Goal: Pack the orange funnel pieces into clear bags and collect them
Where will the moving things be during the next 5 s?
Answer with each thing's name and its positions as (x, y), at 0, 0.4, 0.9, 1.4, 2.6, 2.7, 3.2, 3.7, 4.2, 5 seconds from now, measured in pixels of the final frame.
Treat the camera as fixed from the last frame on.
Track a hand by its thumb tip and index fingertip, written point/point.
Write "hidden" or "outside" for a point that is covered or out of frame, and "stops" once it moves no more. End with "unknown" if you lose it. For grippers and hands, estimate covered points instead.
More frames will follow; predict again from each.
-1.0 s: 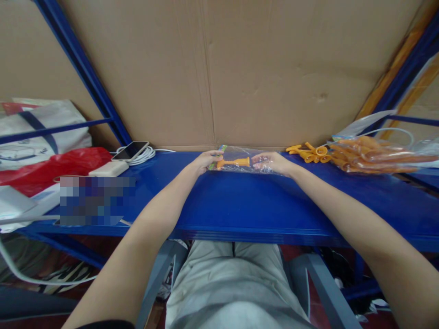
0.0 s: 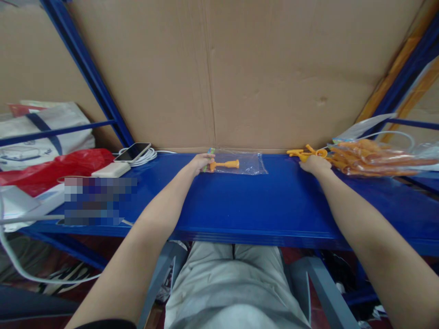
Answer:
clear plastic bag with colorful header: (237, 163) (237, 162) (236, 161) (243, 167) (247, 172) stops
orange funnel piece: (226, 164) (225, 165) (224, 164) (228, 169) (235, 178) stops
orange funnel piece: (305, 157) (281, 151) (270, 165) (256, 163) (243, 166) stops
left hand: (213, 161)/(215, 156) (213, 161)/(215, 156) (216, 159)/(214, 155) (218, 164)/(221, 158) (227, 160)/(231, 161) (229, 160)/(232, 161) (229, 158)/(233, 162) (230, 159)/(235, 163) (238, 166)/(239, 164) (237, 167)/(239, 164)
right hand: (298, 161)/(305, 160) (285, 157)/(289, 158) (275, 167)/(279, 166) (259, 166)/(270, 168) (247, 169)/(250, 168) (246, 169)/(249, 168) (249, 168)/(252, 163) (248, 176)/(247, 175) (249, 176)/(244, 171) (251, 172)/(246, 169)

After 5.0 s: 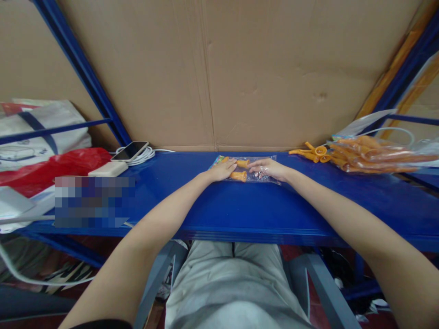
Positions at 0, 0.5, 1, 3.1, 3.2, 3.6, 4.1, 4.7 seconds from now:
clear plastic bag with colorful header: (246, 169) (245, 170) (246, 169) (236, 165) (236, 164) (238, 167) (244, 170) (247, 170)
orange funnel piece: (239, 164) (239, 164) (240, 164) (230, 160) (230, 160) (231, 161) (237, 164) (238, 165)
orange funnel piece: hidden hidden hidden (292, 164) (290, 163) (271, 164) (262, 161) (253, 162)
left hand: (236, 165)/(238, 162) (236, 165)/(238, 161) (236, 164)/(237, 160) (227, 161)/(227, 158) (226, 161)/(228, 158) (229, 161)/(231, 161) (236, 163)/(238, 164) (232, 158)/(231, 157)
right hand: (250, 170)/(245, 167) (259, 165)/(257, 166) (305, 156)/(310, 147) (291, 164)/(293, 162) (293, 166)/(294, 166) (282, 164)/(281, 167) (271, 163)/(271, 166) (260, 163)/(260, 161)

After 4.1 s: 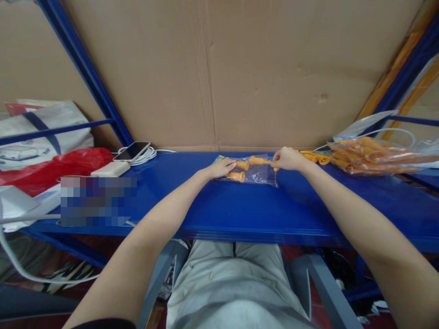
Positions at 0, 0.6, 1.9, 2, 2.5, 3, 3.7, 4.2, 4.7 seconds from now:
orange funnel piece: (263, 162) (254, 162) (247, 161) (247, 161) (247, 162) stops
left hand: (237, 163)/(239, 164) (233, 158)/(232, 157) (234, 155)/(237, 156) (234, 158)/(234, 156) (237, 160)/(239, 158) stops
right hand: (272, 164)/(272, 166) (262, 163)/(261, 162) (258, 165)/(258, 162) (258, 166)/(258, 162) (257, 168)/(259, 163) (257, 168)/(257, 164) (258, 167)/(250, 164) stops

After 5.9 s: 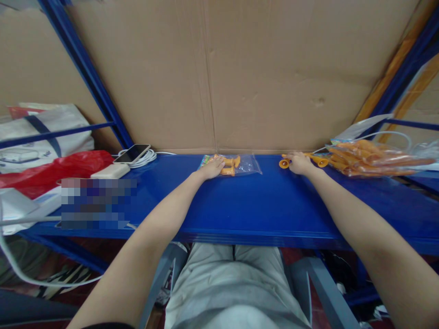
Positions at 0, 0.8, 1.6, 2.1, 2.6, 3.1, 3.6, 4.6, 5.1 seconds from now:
clear plastic bag with colorful header: (232, 165) (232, 166) (235, 166) (238, 167) (242, 168) (240, 168) (239, 168) stops
orange funnel piece: (288, 164) (278, 164) (257, 164) (253, 165) (242, 166) (239, 165) hidden hidden hidden
orange funnel piece: hidden (316, 160) (316, 160) (316, 160) (316, 160) (316, 160) (316, 160) (274, 165) (276, 165)
right hand: (289, 162)/(281, 158) (289, 166)/(285, 165) (268, 166)/(263, 165) (262, 168)/(259, 167) (256, 171)/(253, 168) (257, 173)/(249, 168) (290, 155)/(287, 152) (274, 165)/(268, 162) (287, 165)/(278, 161)

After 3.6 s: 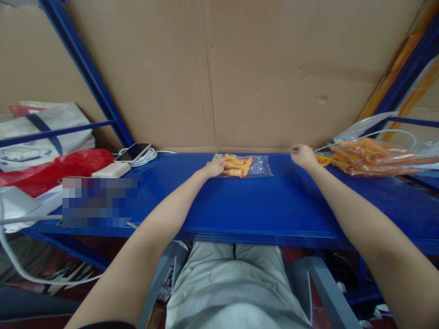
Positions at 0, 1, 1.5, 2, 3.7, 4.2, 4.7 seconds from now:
orange funnel piece: (321, 160) (276, 164) (277, 164) (276, 158) (256, 161) (250, 166) (248, 166)
right hand: (291, 154)/(288, 151) (275, 164)/(269, 161) (288, 164)/(280, 160) (286, 161)/(282, 159) (264, 165)/(263, 163) (256, 165)/(251, 163) (254, 168)/(253, 165)

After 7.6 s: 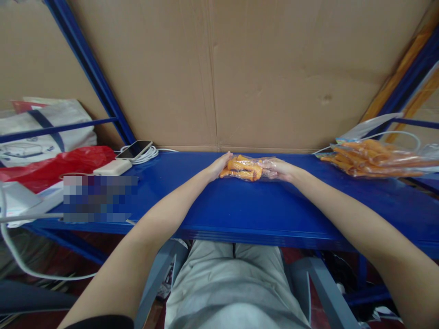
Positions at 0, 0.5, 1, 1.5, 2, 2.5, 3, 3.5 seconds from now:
clear plastic bag with colorful header: (249, 169) (250, 169) (250, 170) (250, 170) (245, 170) (247, 176) (240, 183) (240, 182)
left hand: (231, 152)/(237, 153) (234, 156)/(238, 158) (233, 158)/(238, 158) (232, 159)/(233, 162) (230, 155)/(231, 156) (230, 159)/(230, 157) (228, 160)/(226, 154) (227, 163)/(226, 157)
right hand: (253, 164)/(253, 166) (254, 168)/(259, 173) (273, 173)/(269, 174) (266, 173)/(269, 173) (268, 155)/(275, 164) (264, 164)/(264, 165) (257, 168)/(258, 164) (259, 167)/(261, 165)

